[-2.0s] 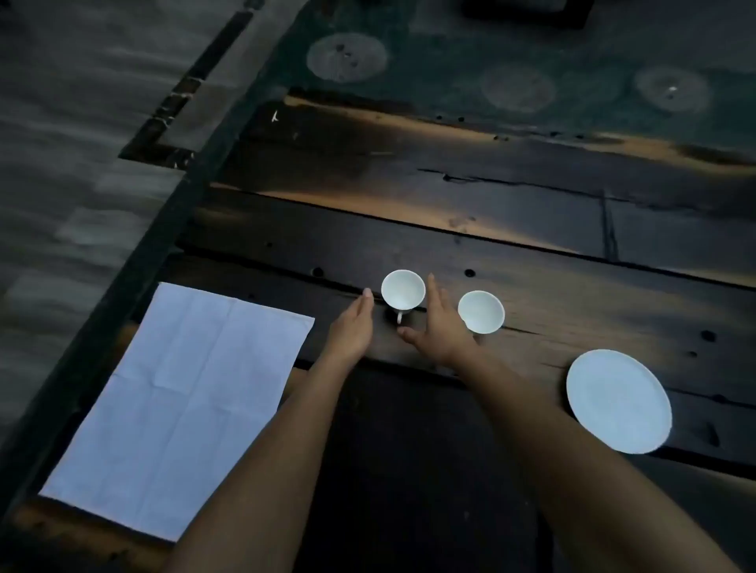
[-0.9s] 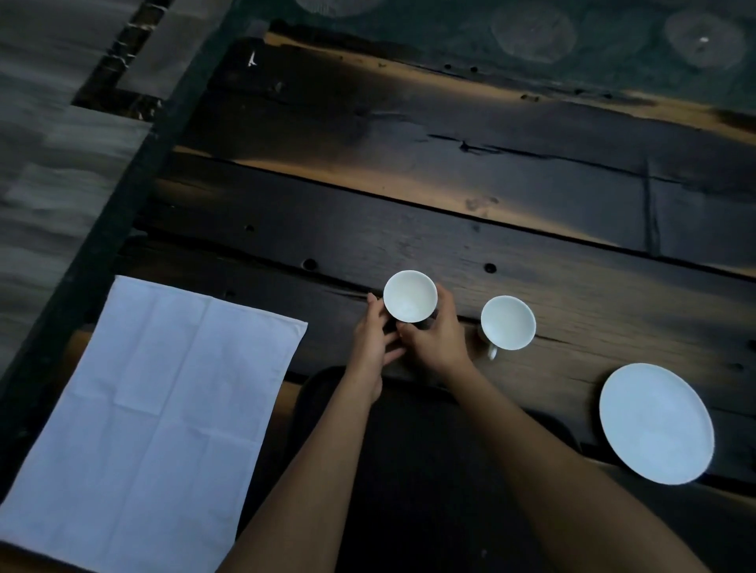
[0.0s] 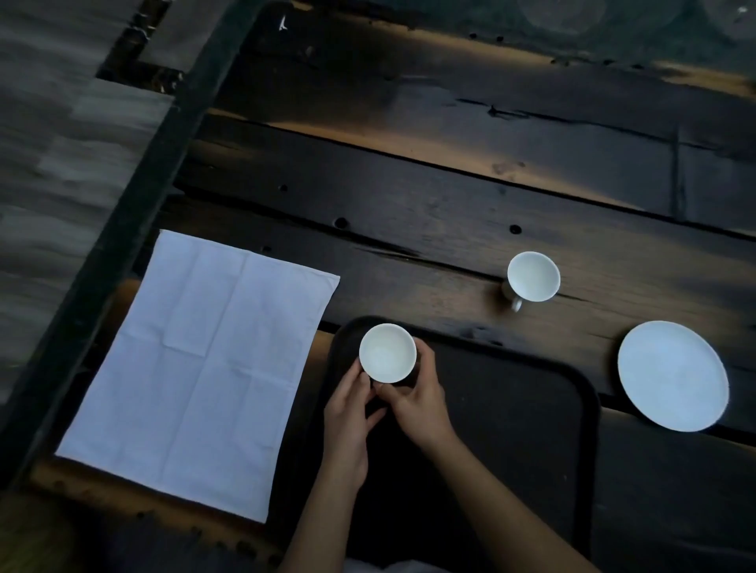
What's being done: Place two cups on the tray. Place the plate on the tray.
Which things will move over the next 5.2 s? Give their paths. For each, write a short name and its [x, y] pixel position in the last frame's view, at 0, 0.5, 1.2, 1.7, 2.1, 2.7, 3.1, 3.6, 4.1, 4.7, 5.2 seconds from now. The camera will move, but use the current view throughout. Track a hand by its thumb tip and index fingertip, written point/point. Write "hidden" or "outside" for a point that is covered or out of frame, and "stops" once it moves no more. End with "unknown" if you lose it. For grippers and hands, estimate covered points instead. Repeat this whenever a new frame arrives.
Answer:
white cup: [532, 279] [532, 279] [532, 279] [534, 278] [532, 274] [547, 310] [557, 390] [577, 407] stops
left hand: [368, 374]/[365, 354] [360, 377]/[353, 359] [384, 320]/[379, 304] [496, 269]/[485, 260] [516, 277]/[508, 267] [520, 332]/[522, 305] [529, 428]/[533, 387] [565, 458]/[560, 405] [562, 449]/[534, 400] [639, 497]/[642, 484] [695, 410]/[670, 371]
right hand: [378, 387]/[402, 341] [364, 388]/[388, 345] [464, 352]/[491, 315] [515, 305]/[565, 271] [517, 300]/[542, 270] [532, 340]/[557, 306] [545, 426]/[572, 382] [567, 445]/[586, 396] [570, 436]/[613, 392] [671, 503]/[729, 470] [739, 439]/outside

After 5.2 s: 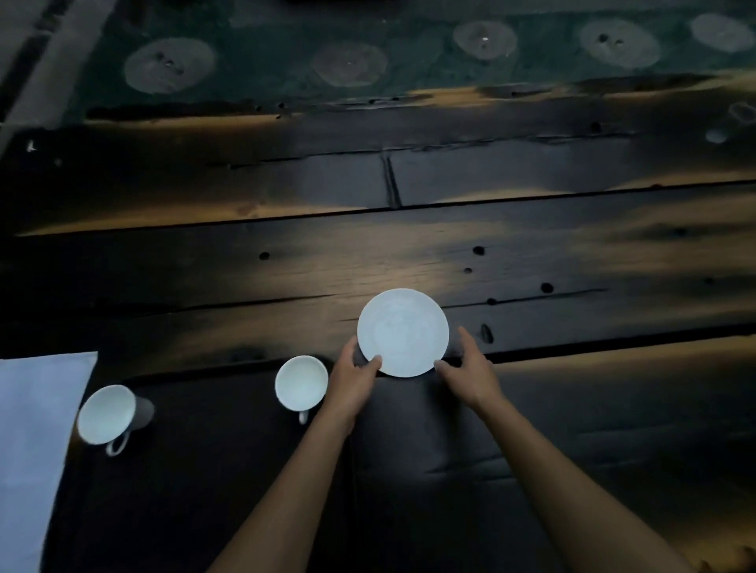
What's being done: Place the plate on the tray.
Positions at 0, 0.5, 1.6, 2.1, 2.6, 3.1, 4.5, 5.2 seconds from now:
white plate: [403, 332] [402, 337] [386, 458] [315, 521] [298, 513] [296, 511] [303, 502] [311, 498]
left hand: [379, 355]/[364, 330] [374, 337]/[350, 326] [324, 499]/[322, 481] [240, 568]/[241, 541] [236, 556]/[233, 530] [233, 556]/[231, 529] [228, 569]/[218, 530] outside
right hand: [435, 364]/[463, 330] [432, 329]/[443, 314] [421, 444]/[423, 435] [357, 524]/[342, 520] [344, 522]/[333, 515] [339, 496]/[345, 492] [318, 503]/[339, 480] outside/[98, 543]

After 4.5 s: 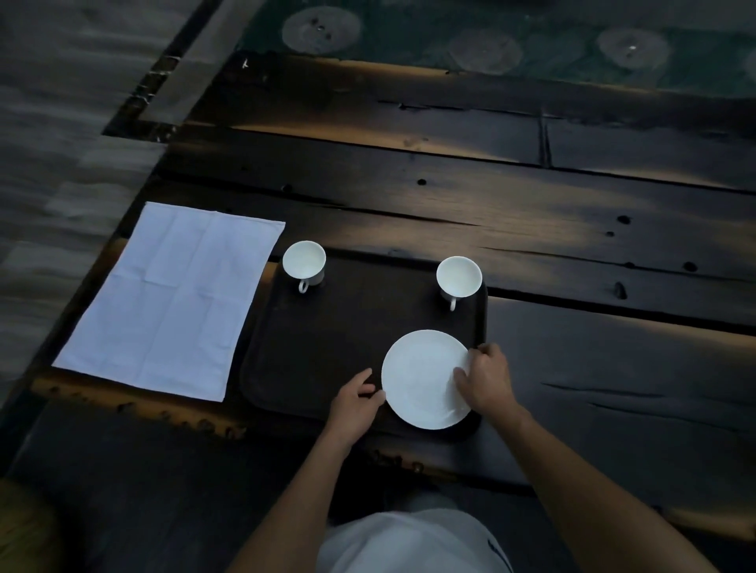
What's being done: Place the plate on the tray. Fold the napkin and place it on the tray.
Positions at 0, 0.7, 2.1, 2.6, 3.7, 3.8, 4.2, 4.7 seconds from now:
white cloth napkin: [176, 294] [176, 294] [207, 305] [206, 305] [206, 290] stops
left hand: [383, 392]/[370, 369] [209, 401]/[195, 363] [127, 378]/[130, 387] [110, 375]/[113, 378] [102, 252]/[101, 251] [106, 251]/[104, 248] [138, 277]/[146, 243] [139, 275]/[152, 243]
right hand: [459, 370]/[472, 363] [272, 377]/[306, 334] [205, 217]/[219, 211] [219, 216]/[227, 220] [259, 275]/[268, 283] [259, 275]/[267, 281] [203, 278]/[235, 253] [211, 280]/[248, 256]

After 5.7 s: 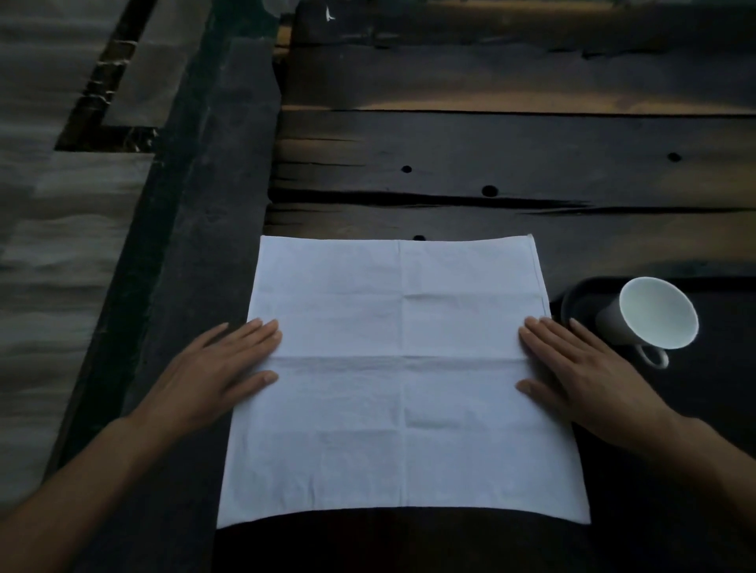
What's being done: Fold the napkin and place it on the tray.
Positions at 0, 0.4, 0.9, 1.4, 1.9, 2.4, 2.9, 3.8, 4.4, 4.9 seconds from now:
white cloth napkin: [402, 366] [401, 363] [396, 360] [398, 376] [430, 415] [412, 475] [397, 347] stops
left hand: [272, 372]/[276, 330] [272, 362]/[273, 339] [262, 343]/[262, 337] [196, 365]/[217, 334] [61, 401]/[71, 383] [178, 419]/[188, 408] [252, 284]/[254, 278] [330, 343]/[317, 298] [374, 364]/[364, 312] [323, 389]/[308, 339]
right hand: [524, 381]/[529, 333] [531, 371]/[526, 337] [558, 378]/[540, 347] [613, 395]/[590, 353] outside/[748, 359] [652, 420]/[630, 390] [555, 284]/[541, 278] [466, 335]/[483, 291] [402, 360]/[414, 311] [469, 384]/[484, 333]

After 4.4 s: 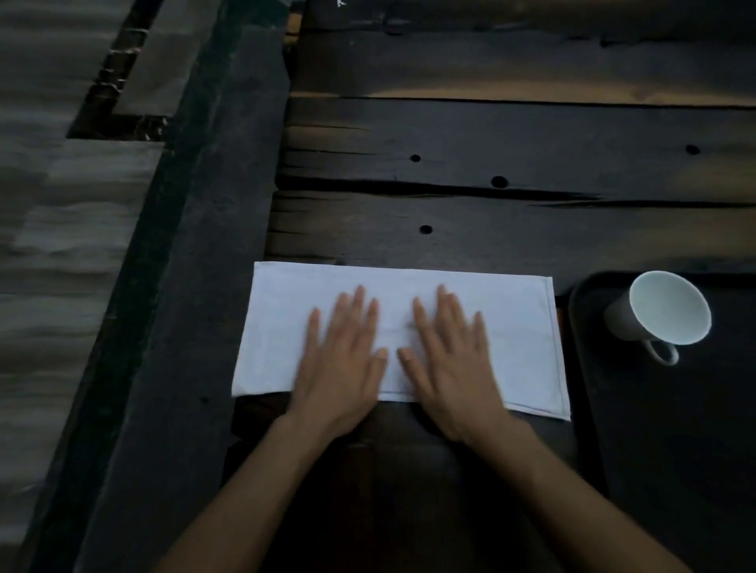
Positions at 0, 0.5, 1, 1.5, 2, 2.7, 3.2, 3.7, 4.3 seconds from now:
white cloth napkin: [398, 336] [401, 335] [404, 335] [401, 335] [403, 336] [414, 343] [420, 343] [413, 347] [418, 350]
left hand: [378, 353]/[369, 302] [326, 377]/[312, 326] [339, 358]/[316, 312] [332, 324]/[315, 280] [360, 396]/[316, 364] [334, 330]/[325, 281] [393, 277]/[363, 240] [430, 279]/[435, 239] [436, 283]/[440, 242]
right hand: [406, 350]/[419, 301] [473, 376]/[490, 325] [456, 357]/[472, 307] [468, 327]/[483, 281] [466, 323]/[478, 270] [459, 380]/[505, 336] [468, 415]/[473, 348] [384, 467]/[424, 427] [388, 479]/[432, 424]

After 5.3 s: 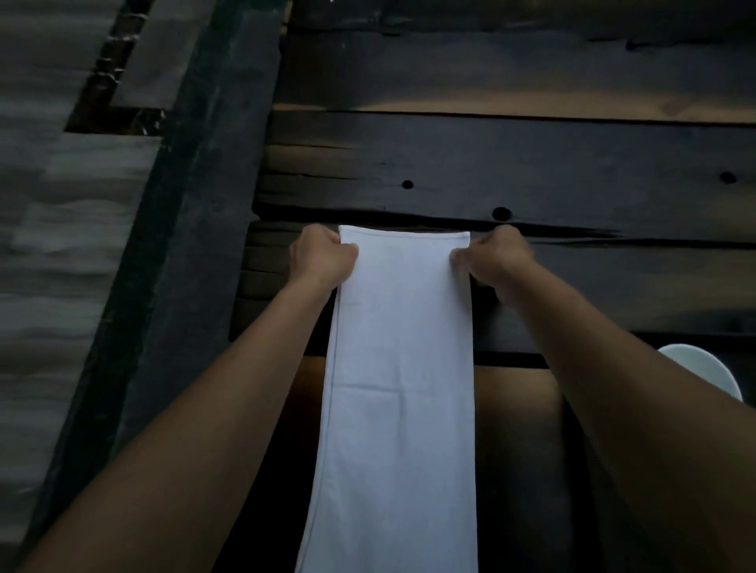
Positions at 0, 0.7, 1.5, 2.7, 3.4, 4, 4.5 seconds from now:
white cloth napkin: [400, 390] [398, 376] [369, 572] [385, 493] [384, 481] [391, 492] [388, 487]
left hand: [348, 250]/[347, 257] [355, 208]/[350, 211] [263, 570]/[276, 532] [376, 505]/[380, 434] [384, 491]/[364, 420] [374, 484]/[371, 418] [378, 384]/[370, 375]
right hand: [461, 255]/[469, 261] [462, 221]/[461, 222] outside [396, 484]/[411, 419] [388, 483]/[427, 417] [426, 569]/[475, 504] outside

